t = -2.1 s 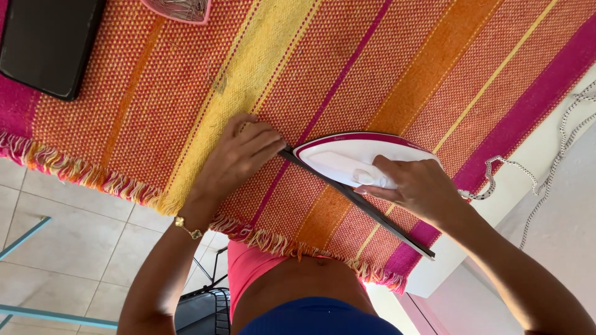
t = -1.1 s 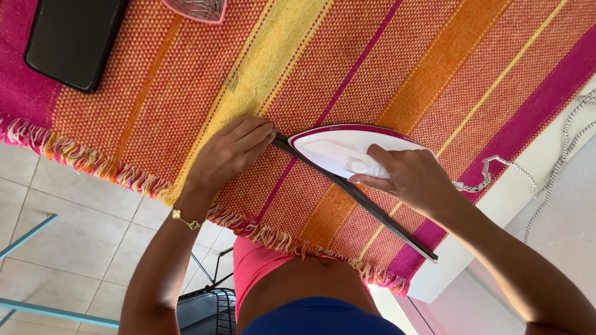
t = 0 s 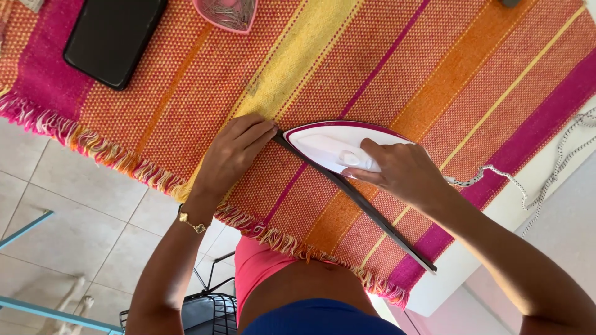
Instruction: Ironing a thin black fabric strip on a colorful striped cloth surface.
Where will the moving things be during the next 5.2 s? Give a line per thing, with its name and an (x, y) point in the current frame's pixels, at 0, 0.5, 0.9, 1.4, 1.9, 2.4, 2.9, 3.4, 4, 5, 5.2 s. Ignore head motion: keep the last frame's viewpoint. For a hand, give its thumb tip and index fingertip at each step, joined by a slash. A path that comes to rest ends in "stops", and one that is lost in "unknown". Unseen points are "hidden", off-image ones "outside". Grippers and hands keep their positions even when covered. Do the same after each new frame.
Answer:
white and magenta iron: (355, 152) (341, 147) (352, 153) (355, 116) (362, 103) (357, 113) (368, 103) (338, 145) (337, 140) (352, 135) (357, 137)
left hand: (265, 137)/(274, 128) (248, 142)/(256, 138) (274, 194)/(277, 176) (271, 167)/(274, 153) (272, 164)/(277, 152) (270, 164)/(275, 153) (271, 168)/(270, 158) (263, 180)/(271, 166) (262, 180)/(272, 166) (259, 180)/(277, 168) (262, 180)/(281, 168)
right hand: (351, 174)/(363, 158) (341, 166)/(354, 148) (361, 155)/(374, 135) (354, 108)/(368, 87) (359, 95)/(371, 74) (352, 106)/(374, 71) (386, 87)/(368, 80) (339, 146)/(357, 112) (340, 146)/(355, 129) (318, 161)/(342, 138) (315, 164)/(340, 141)

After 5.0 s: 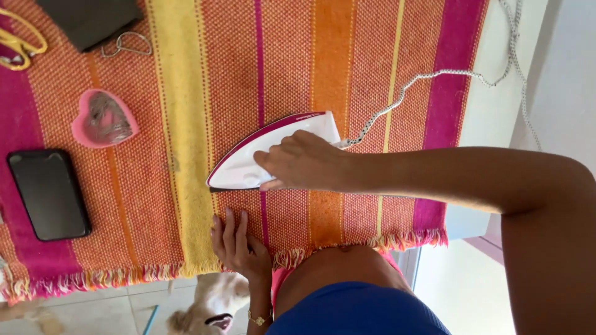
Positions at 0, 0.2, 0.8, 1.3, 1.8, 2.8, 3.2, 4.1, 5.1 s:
white and magenta iron: (275, 156) (279, 156) (278, 155) (280, 156) (280, 157) (282, 161) (279, 162) (322, 98) (322, 98)
thin black fabric strip: (346, 193) (346, 193) (346, 193) (346, 193) (346, 193) (346, 193) (346, 193) (315, 187) (253, 186)
left hand: (238, 231)/(243, 214) (240, 230)/(247, 212) (248, 226)/(259, 210) (249, 227)/(260, 211) (249, 227)/(261, 211) (208, 221)/(218, 211) (207, 198)/(200, 194) (258, 191)/(251, 176) (345, 212)/(357, 195)
right hand: (266, 192)/(273, 160) (264, 196)/(273, 164) (253, 167)/(268, 173) (257, 172)/(271, 175) (246, 187)/(270, 175) (263, 191)/(270, 166) (265, 186)/(275, 165) (396, 150)/(405, 140) (370, 196)/(366, 189)

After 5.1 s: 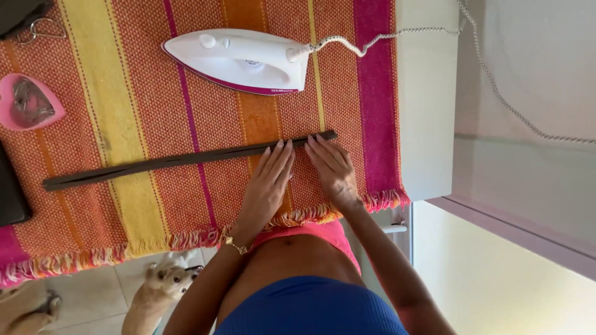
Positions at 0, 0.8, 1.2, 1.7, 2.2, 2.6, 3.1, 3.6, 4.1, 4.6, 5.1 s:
white and magenta iron: (240, 61) (240, 61) (240, 61) (240, 61) (240, 61) (240, 61) (240, 61) (240, 61) (265, 61) (385, 135) (376, 132)
left hand: (288, 173)/(294, 152) (298, 143)/(297, 137) (307, 140)/(304, 132) (302, 150)/(312, 146) (295, 155)/(314, 144) (304, 159)/(316, 144) (307, 162)/(319, 143) (307, 160)/(317, 141) (307, 163)/(316, 140) (309, 163)/(314, 149) (305, 164)/(311, 153)
right hand: (313, 155)/(306, 147) (317, 139)/(319, 130) (318, 138)/(319, 132) (332, 140)/(326, 143) (336, 137)/(328, 138) (341, 139)/(331, 136) (338, 148)/(327, 138) (330, 84)/(329, 65) (250, 63)/(269, 46) (386, 147)/(392, 130) (382, 146)/(385, 129)

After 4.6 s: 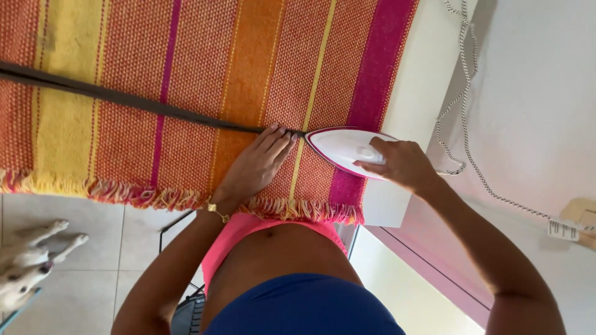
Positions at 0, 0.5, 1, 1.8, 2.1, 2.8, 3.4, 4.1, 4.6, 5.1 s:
white and magenta iron: (361, 154) (355, 147) (346, 144) (341, 141) (337, 139) (328, 136) (320, 136) (312, 133) (307, 132) (301, 133)
thin black fabric strip: (163, 109) (157, 108) (150, 106) (149, 105) (149, 106) (142, 104) (139, 104) stops
left hand: (283, 154)/(292, 142) (279, 153)/(288, 144) (270, 143)/(283, 136) (260, 135)/(266, 136) (252, 135)/(258, 136) (246, 132)/(249, 133) (237, 130)/(238, 130) (229, 129)/(229, 131) (221, 129)/(223, 129) (220, 129)/(220, 132)
right hand: (360, 165)/(370, 150) (357, 162)/(365, 147) (346, 157)/(356, 143) (337, 156)/(347, 140) (332, 155)/(342, 138) (322, 152)/(334, 136) (313, 150)/(327, 135) (303, 150)/(317, 135) (298, 149)/(311, 133) (292, 149)/(306, 133)

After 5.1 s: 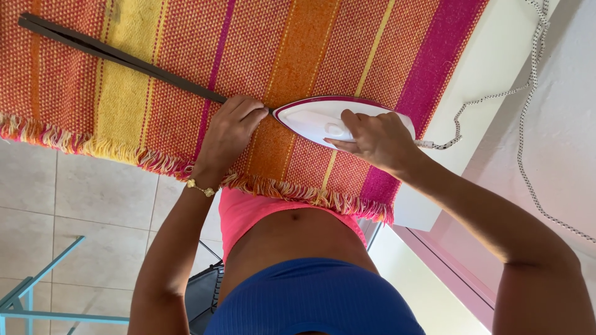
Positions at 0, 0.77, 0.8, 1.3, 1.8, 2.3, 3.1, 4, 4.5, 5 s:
white and magenta iron: (343, 126) (337, 124) (336, 124) (331, 123) (327, 120) (323, 119) (324, 121) (384, 144) (402, 150) (402, 61)
thin black fabric strip: (188, 86) (186, 85) (185, 86) (184, 86) (181, 86) (179, 87) (174, 88) (184, 90) stops
left hand: (264, 113)/(263, 116) (260, 108)/(254, 117) (261, 109)/(254, 117) (255, 110)/(251, 112) (248, 109)/(244, 113) (245, 109)/(242, 110) (241, 108)/(238, 108) stops
right hand: (332, 142)/(348, 127) (327, 140)/(342, 126) (327, 141)/(342, 127) (321, 138)/(338, 125) (316, 136)/(332, 123) (312, 133)/(328, 119) (314, 134)/(330, 120) (379, 154)/(395, 143) (401, 158)/(421, 148) (386, 65)/(418, 43)

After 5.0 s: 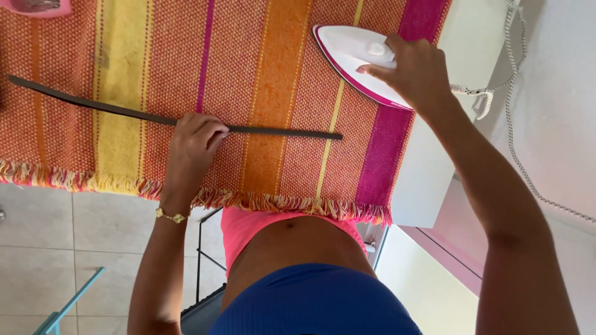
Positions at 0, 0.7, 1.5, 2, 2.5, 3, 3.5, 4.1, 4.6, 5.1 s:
white and magenta iron: (374, 67) (380, 65) (380, 65) (380, 65) (378, 108) (361, 145) (352, 142) (351, 143) (342, 141) (337, 139)
thin black fabric strip: (174, 122) (185, 122) (228, 128) (224, 126) (219, 126) (213, 126) (217, 126) stops
left hand: (227, 133)/(226, 129) (232, 131)/(234, 133) (286, 147)/(295, 137) (282, 148)/(294, 134) (283, 149)/(294, 138) (282, 149)/(290, 138) (272, 143)/(278, 137) (272, 133)/(270, 140) (269, 133)/(264, 139) (258, 135)/(258, 137)
right hand: (360, 72)/(387, 48) (330, 147)/(332, 141) (300, 171)/(305, 141) (365, 106)/(382, 73) (373, 115)/(391, 94) (358, 163)/(368, 147) (349, 160)/(359, 144) (346, 158)/(358, 143) (335, 158)/(349, 142) (329, 155)/(343, 140)

